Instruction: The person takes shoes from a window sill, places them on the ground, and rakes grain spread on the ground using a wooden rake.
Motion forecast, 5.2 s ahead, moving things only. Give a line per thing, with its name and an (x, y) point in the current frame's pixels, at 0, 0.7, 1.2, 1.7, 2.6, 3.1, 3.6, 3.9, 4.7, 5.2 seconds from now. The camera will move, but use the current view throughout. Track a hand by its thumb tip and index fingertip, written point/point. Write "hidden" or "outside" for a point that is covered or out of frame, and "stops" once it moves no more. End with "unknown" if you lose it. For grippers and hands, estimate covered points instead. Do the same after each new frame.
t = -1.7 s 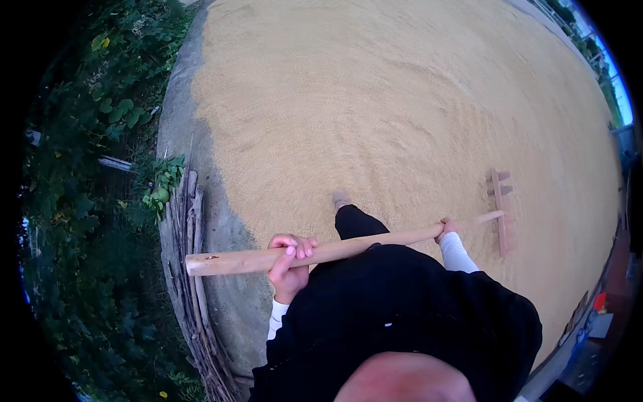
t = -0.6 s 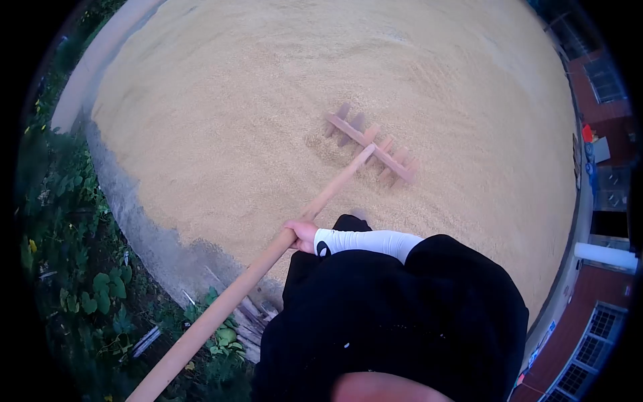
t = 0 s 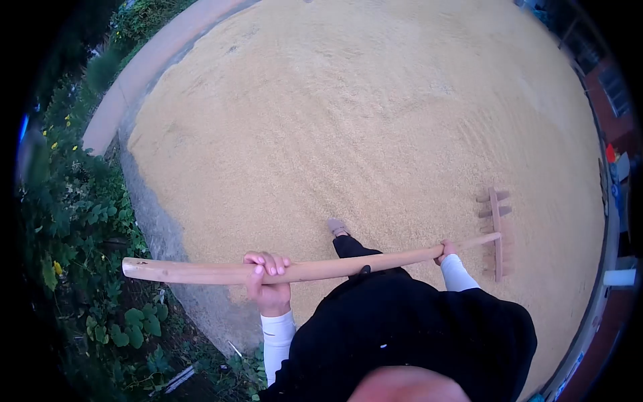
wooden rake: (422, 255) (338, 103) (282, 33) (324, 36) (338, 6) (356, 21) (374, 38) (387, 51) (302, 48) (255, 53)
left hand: (246, 267)/(249, 264) (210, 44)/(213, 44) outside outside outside unknown
right hand: (440, 240)/(437, 242) (375, 147)/(374, 151) (306, 71)/(305, 76) (308, 46)/(305, 47) (351, 19)/(355, 25) unknown

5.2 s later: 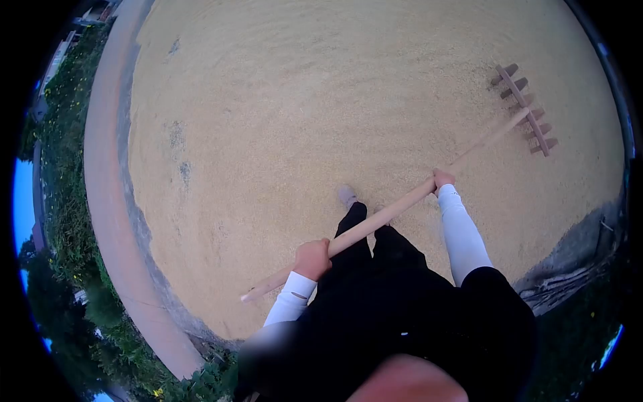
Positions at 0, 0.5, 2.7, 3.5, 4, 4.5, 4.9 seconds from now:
wooden rake: (417, 194) (312, 243) (185, 273) (194, 300) (201, 313) (206, 324) (254, 351)
left hand: (322, 257)/(322, 250) (238, 289)/(237, 285) (151, 291)/(148, 284) (165, 310)/(165, 305) unknown
right hand: (437, 170)/(440, 173) (347, 209)/(352, 209) (197, 266)/(207, 269) (207, 292)/(216, 290) unknown

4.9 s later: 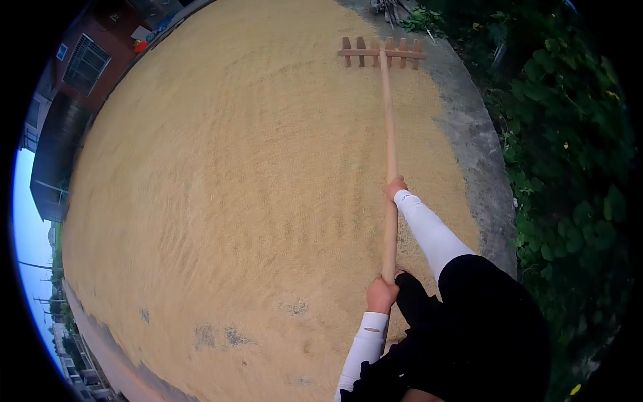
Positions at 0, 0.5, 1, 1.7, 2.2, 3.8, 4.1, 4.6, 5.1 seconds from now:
wooden rake: (391, 209) (404, 321) (384, 372) outside outside hidden outside outside outside
left hand: (393, 293)/(384, 289) outside unknown
right hand: (387, 191)/(396, 184) (395, 293)/(404, 281) unknown

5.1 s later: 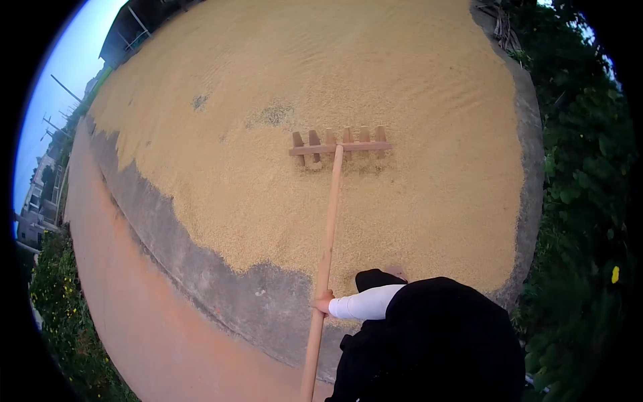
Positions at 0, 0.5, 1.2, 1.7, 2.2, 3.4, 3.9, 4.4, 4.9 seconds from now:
wooden rake: (323, 281) (402, 259) (469, 277) (457, 325) (444, 362) (458, 399) outside outside outside
left hand: (331, 394)/(326, 397) (384, 397)/(373, 398) (439, 356)/(432, 353) unknown
right hand: (311, 303)/(323, 295) (393, 267)/(404, 263) (464, 262)/(473, 257) unknown

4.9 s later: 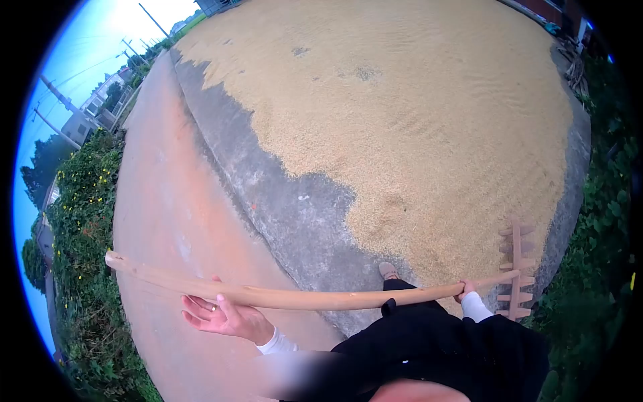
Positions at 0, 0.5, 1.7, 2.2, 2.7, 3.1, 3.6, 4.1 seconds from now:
wooden rake: (402, 296) (369, 211) hidden hidden (246, 83) (248, 75) (219, 66) (203, 67)
left hand: (219, 299)/(188, 301) (277, 147)/(277, 147) unknown
right hand: (461, 278)/(461, 280) (435, 235)/(434, 238) unknown

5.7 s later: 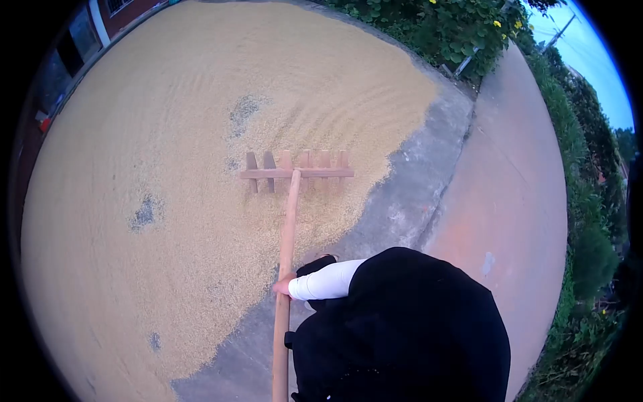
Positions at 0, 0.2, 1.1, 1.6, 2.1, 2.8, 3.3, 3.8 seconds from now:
wooden rake: hidden hidden hidden hidden outside (150, 353) outside outside

